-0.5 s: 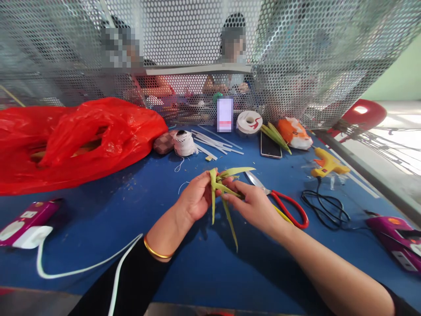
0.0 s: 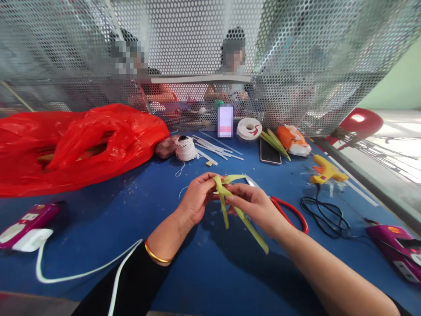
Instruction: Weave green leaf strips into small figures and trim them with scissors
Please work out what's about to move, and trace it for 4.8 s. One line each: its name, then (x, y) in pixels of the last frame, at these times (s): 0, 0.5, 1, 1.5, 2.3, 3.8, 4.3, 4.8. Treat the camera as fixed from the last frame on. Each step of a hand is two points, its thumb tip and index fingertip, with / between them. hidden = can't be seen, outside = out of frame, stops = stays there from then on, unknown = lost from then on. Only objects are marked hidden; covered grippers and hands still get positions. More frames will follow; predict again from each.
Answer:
woven green leaf strips: (220, 185) (221, 186) (224, 192) (228, 191) (235, 192) (236, 198) (238, 203) (235, 201)
left hand: (222, 179)/(223, 180) (221, 182)/(226, 185) (228, 186)/(230, 187) (233, 183)/(235, 184) (238, 188)/(242, 193) (241, 193)/(242, 203) (246, 207)/(244, 209) (245, 209)/(250, 204)
right hand: (226, 196)/(224, 197) (226, 200)/(230, 204) (224, 199)/(229, 205) (234, 192)/(233, 197) (239, 185)/(240, 186) (244, 184)/(245, 192) (246, 187)/(246, 197) (244, 184)/(248, 192)

